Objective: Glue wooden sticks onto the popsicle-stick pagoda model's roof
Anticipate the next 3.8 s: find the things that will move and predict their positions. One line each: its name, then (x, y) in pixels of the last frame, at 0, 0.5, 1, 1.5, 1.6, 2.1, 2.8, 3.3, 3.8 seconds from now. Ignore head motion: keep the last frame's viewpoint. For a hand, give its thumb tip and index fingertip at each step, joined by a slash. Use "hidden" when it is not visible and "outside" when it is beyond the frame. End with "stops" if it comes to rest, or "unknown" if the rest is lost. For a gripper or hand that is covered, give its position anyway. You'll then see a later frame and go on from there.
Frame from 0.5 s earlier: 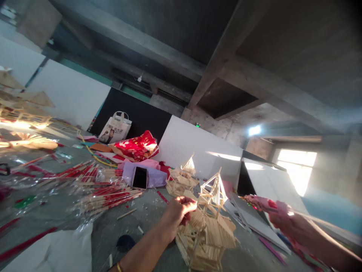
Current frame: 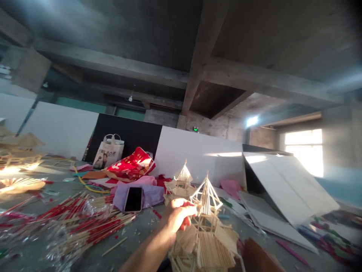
pink hot glue gun: (242, 249) (239, 253) (240, 254) (240, 255) (240, 255) (241, 256) (241, 257) stops
left hand: (195, 207)/(194, 209) (199, 206)/(198, 208) (201, 208)/(199, 211) (202, 206)/(201, 212) stops
right hand: (242, 254)/(247, 258) (244, 266)/(250, 268) (244, 265)/(249, 268) (244, 264)/(250, 268) (244, 264)/(251, 268) (245, 264)/(252, 270) (246, 265)/(252, 271) (247, 268)/outside (247, 268)/outside

